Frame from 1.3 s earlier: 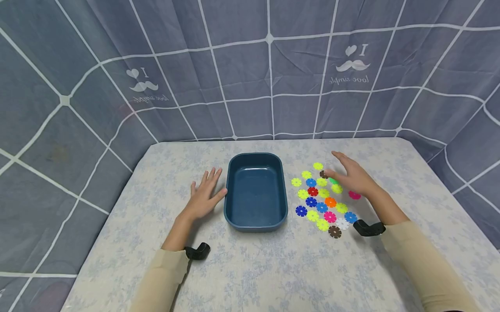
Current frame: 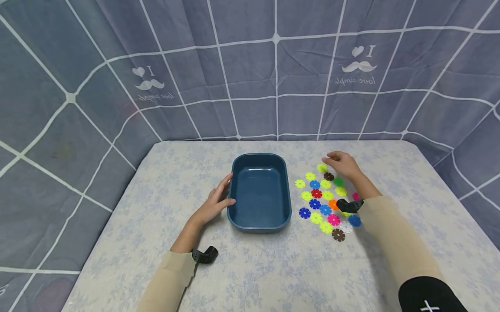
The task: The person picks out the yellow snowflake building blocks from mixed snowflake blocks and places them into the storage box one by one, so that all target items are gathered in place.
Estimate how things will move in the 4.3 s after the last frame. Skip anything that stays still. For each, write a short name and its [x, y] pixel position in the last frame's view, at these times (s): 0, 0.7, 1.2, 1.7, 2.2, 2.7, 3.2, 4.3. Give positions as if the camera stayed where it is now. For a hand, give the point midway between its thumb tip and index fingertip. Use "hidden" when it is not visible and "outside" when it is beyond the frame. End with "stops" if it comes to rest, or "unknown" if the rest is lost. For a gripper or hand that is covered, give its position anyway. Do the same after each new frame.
yellow snowflake block: [323, 168] [321, 167] [322, 166] [322, 166] [321, 166] [321, 166] [319, 166] [307, 157]
right hand: [324, 157] [321, 167] [321, 169] [322, 167] [322, 166] [320, 166] [320, 165] [308, 156]

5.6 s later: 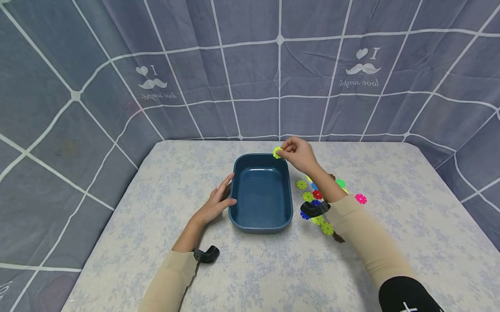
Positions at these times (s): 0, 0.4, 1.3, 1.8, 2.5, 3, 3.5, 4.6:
yellow snowflake block: [277, 153] [269, 154] [252, 159] [248, 165] [246, 172] stops
right hand: [277, 151] [268, 152] [250, 158] [246, 163] [245, 169] stops

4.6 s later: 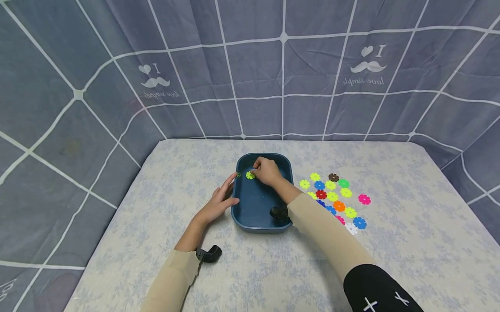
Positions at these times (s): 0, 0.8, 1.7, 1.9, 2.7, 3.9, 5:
right hand: [250, 170] [250, 166] [273, 163] [282, 164] [312, 168] [351, 178] [346, 193]

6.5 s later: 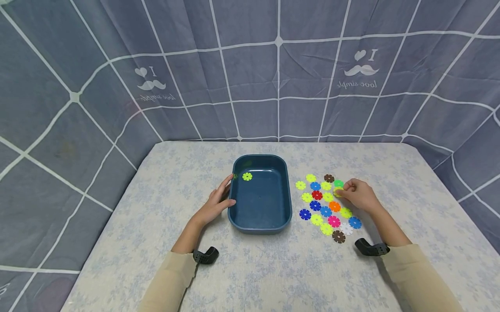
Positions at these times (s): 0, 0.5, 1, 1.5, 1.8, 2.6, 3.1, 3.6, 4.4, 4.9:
yellow snowflake block: [338, 190] [333, 185] [325, 183] [316, 180] [309, 178] [292, 174] [280, 173] [267, 174] [256, 171] [249, 170]
right hand: [339, 192] [332, 187] [325, 184] [316, 181] [310, 179] [292, 175] [280, 174] [267, 174] [255, 172] [248, 172]

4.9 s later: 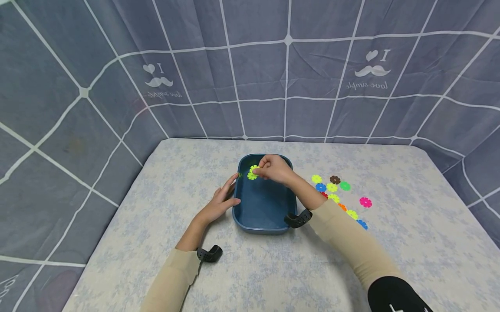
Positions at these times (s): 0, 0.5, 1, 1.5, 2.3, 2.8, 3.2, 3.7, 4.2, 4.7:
yellow snowflake block: [255, 170] [253, 172] [252, 182] stops
right hand: [254, 171] [251, 173] [250, 182] [251, 187] [250, 186] [249, 181] [258, 178] [273, 177] [287, 176] [313, 176]

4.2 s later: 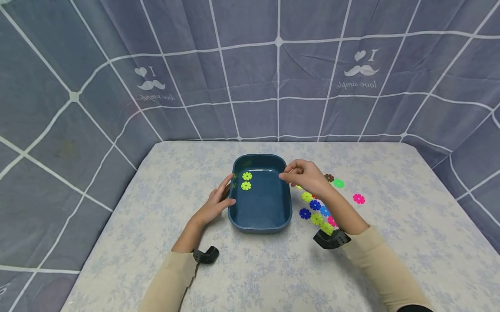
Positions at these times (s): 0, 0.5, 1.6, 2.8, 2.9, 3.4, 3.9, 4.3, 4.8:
right hand: [281, 175] [307, 174] [346, 194] [343, 213] [343, 213] [346, 212] [350, 208] [349, 205] [346, 203]

